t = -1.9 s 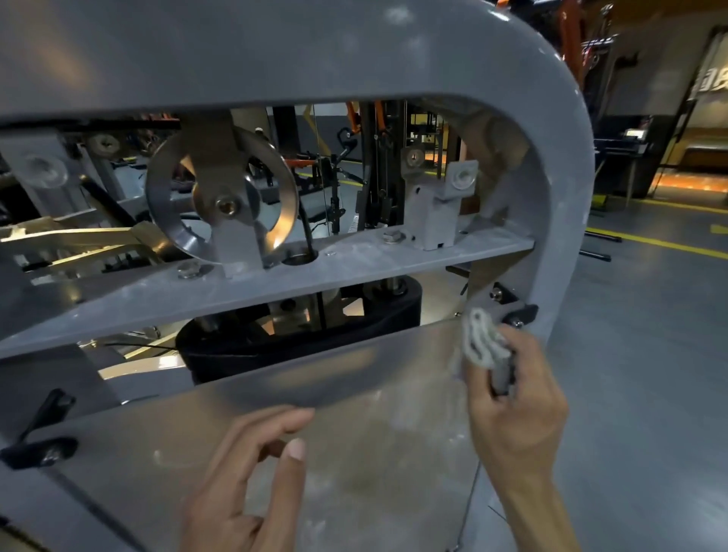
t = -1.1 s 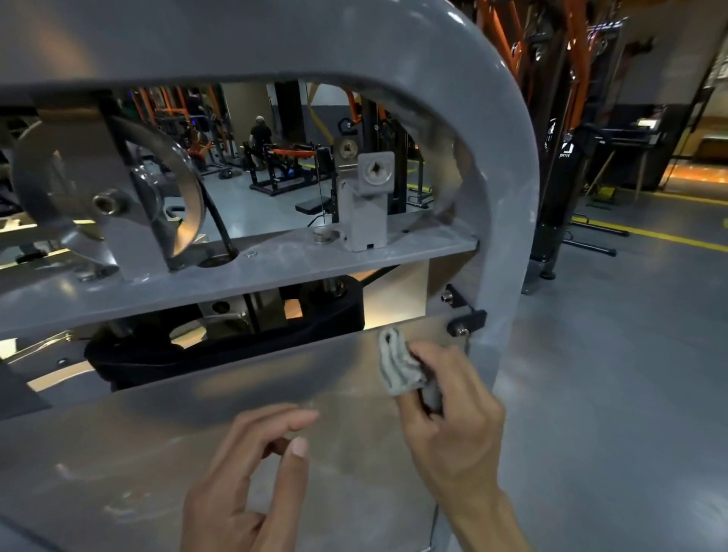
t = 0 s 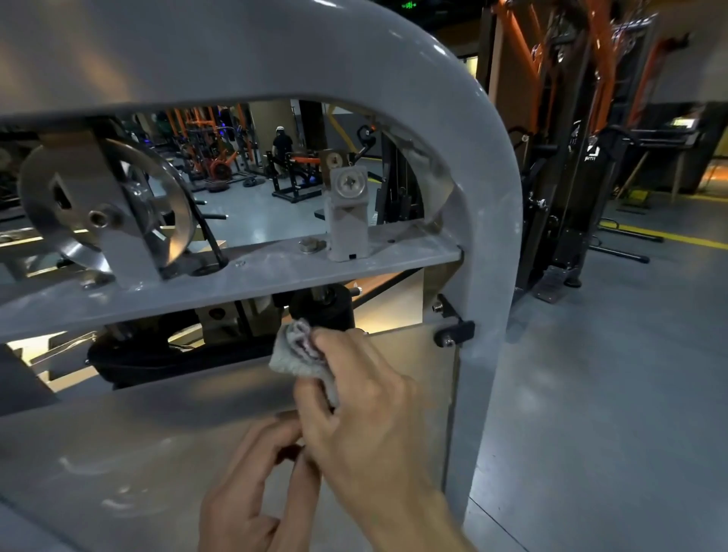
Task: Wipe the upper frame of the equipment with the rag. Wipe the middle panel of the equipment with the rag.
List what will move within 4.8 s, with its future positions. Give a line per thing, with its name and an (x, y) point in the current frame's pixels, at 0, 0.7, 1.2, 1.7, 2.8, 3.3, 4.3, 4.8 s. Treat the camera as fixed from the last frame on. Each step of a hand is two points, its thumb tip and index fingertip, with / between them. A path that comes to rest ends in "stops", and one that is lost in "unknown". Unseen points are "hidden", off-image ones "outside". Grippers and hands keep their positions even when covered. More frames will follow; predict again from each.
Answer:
small grey rag: (300, 353) (437, 417) (460, 379) (443, 383) (449, 382) (462, 379) (364, 403) (292, 414)
left hand: (318, 454)/(328, 429) (343, 460)/(354, 449) (323, 473)/(331, 455) (315, 476)/(322, 455) (297, 489)/(307, 466) (268, 489)/(270, 441) (237, 465)/(222, 405) (230, 464)/(219, 405)
right hand: (311, 368)/(309, 339) (428, 419)/(430, 391) (467, 386)/(459, 363) (443, 388)/(439, 369) (450, 391)/(451, 369) (465, 384)/(465, 368) (374, 410)/(366, 390) (312, 426)/(298, 402)

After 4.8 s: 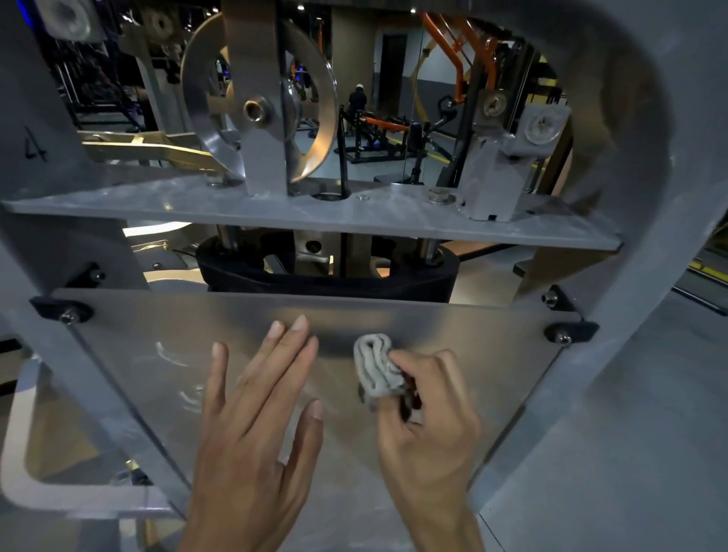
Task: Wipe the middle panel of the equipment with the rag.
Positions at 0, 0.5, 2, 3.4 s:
small grey rag: (378, 366) (396, 371) (246, 356) (105, 363)
left hand: (312, 397)/(310, 337) (285, 399)/(290, 342) (104, 399)/(128, 343) outside/(54, 372)
right hand: (393, 384)/(389, 356) (401, 386)/(400, 366) (259, 379)/(240, 362) (116, 387)/(100, 362)

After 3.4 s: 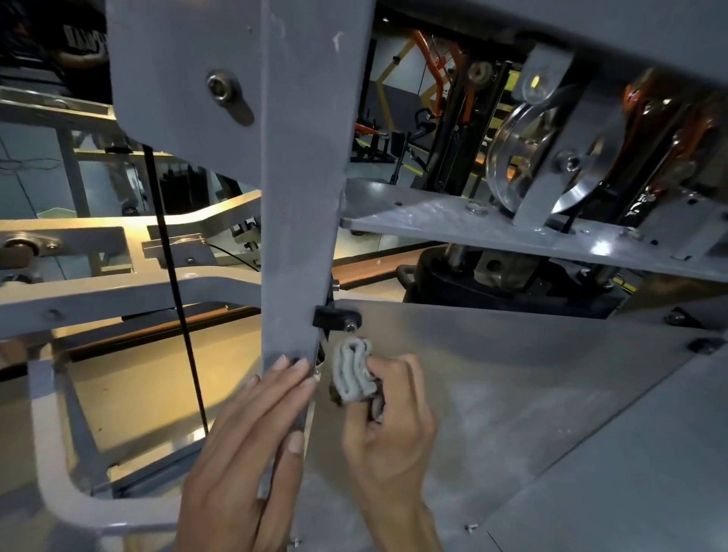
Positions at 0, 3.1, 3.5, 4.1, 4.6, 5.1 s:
small grey rag: (355, 370) (425, 399) (377, 400) (444, 397) (434, 398) (444, 403)
right hand: (361, 392)/(361, 370) (411, 400)/(432, 411) (367, 402)/(387, 408) (432, 400)/(452, 404) (424, 400)/(443, 407) (431, 407)/(452, 410)

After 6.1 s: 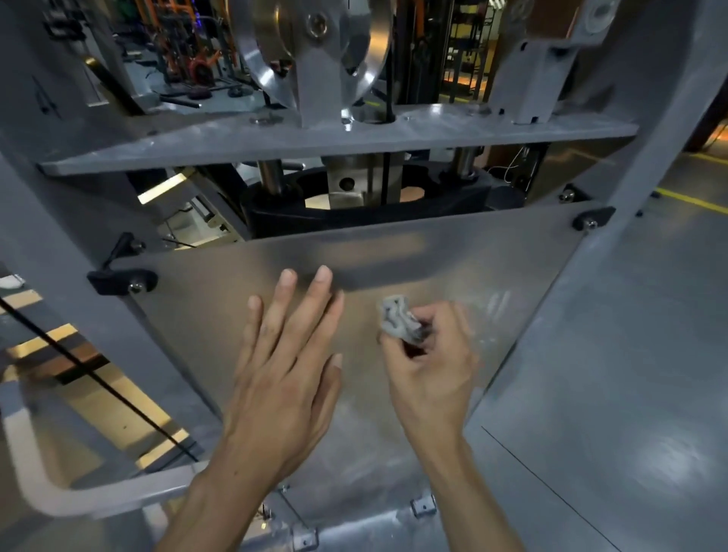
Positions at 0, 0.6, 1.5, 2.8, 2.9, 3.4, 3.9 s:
small grey rag: (400, 321) (416, 320) (556, 296) (553, 308) (573, 273) (557, 289) (531, 330)
left hand: (329, 347)/(328, 287) (360, 351)/(347, 292) (417, 356)/(403, 301) (442, 350)/(436, 297) stops
right hand: (391, 324)/(406, 326) (411, 327)/(427, 324) (544, 299)/(566, 298) (545, 311)/(566, 314) (568, 281)/(589, 285) (547, 299)/(568, 299) (520, 334)/(538, 331)

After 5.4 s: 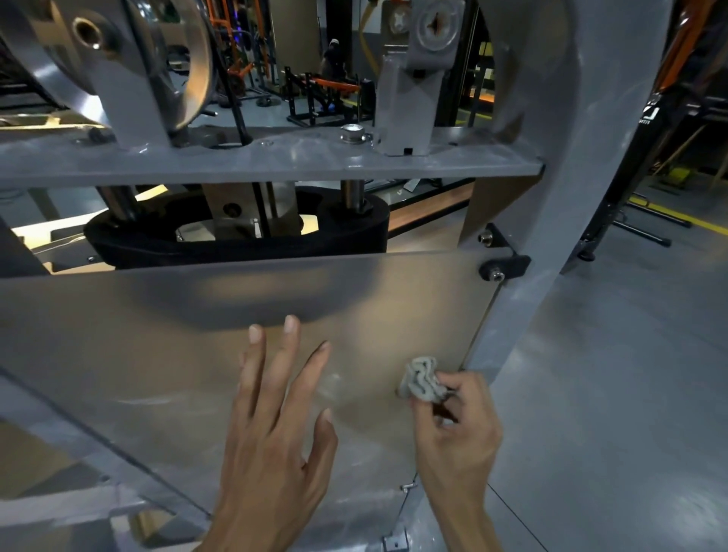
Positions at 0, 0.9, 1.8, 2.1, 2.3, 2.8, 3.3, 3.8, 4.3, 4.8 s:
small grey rag: (423, 380) (339, 387) (234, 400) (250, 400) (303, 395) (155, 411) (151, 408) (125, 406) (104, 454) (119, 464)
left hand: (320, 406)/(320, 344) (197, 444)/(187, 378) (67, 477)/(74, 399) (72, 481)/(66, 399) (80, 478)/(58, 402) (58, 504)/(41, 420) outside/(1, 447) outside outside outside
right hand: (410, 386)/(430, 389) (334, 401)/(343, 391) (238, 413)/(233, 398) (257, 408)/(245, 398) (307, 402)/(300, 398) (176, 423)/(151, 414) (168, 424)/(140, 418) (142, 414)/(117, 414) (113, 459)/(94, 466) (124, 465)/(108, 477)

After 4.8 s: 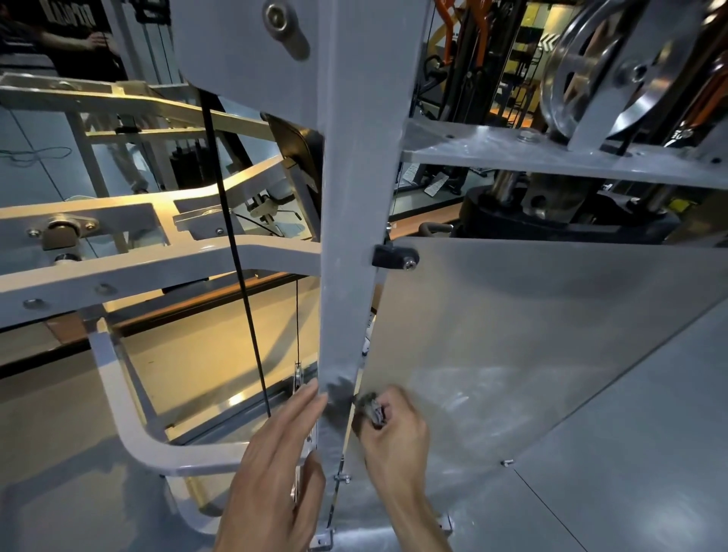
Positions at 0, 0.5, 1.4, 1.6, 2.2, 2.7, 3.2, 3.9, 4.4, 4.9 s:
small grey rag: (370, 409) (371, 411) (455, 385) (384, 385) (428, 385) (484, 382) (530, 377) (549, 377) (598, 375) (620, 376)
left hand: (321, 459)/(326, 391) (337, 463)/(340, 396) (354, 473)/(360, 404) (352, 477)/(364, 409) (371, 476)/(394, 398) (403, 459)/(423, 390) (436, 442)/(458, 380) (490, 418)/(500, 369) (526, 390)/(538, 338) (531, 389)/(538, 337)
right hand: (361, 411)/(377, 417) (359, 422)/(370, 416) (450, 388)/(463, 387) (381, 391)/(388, 389) (423, 393)/(436, 388) (472, 386)/(488, 389) (518, 380)/(535, 386) (535, 384)/(557, 383) (585, 377)/(606, 379) (603, 379)/(629, 381)

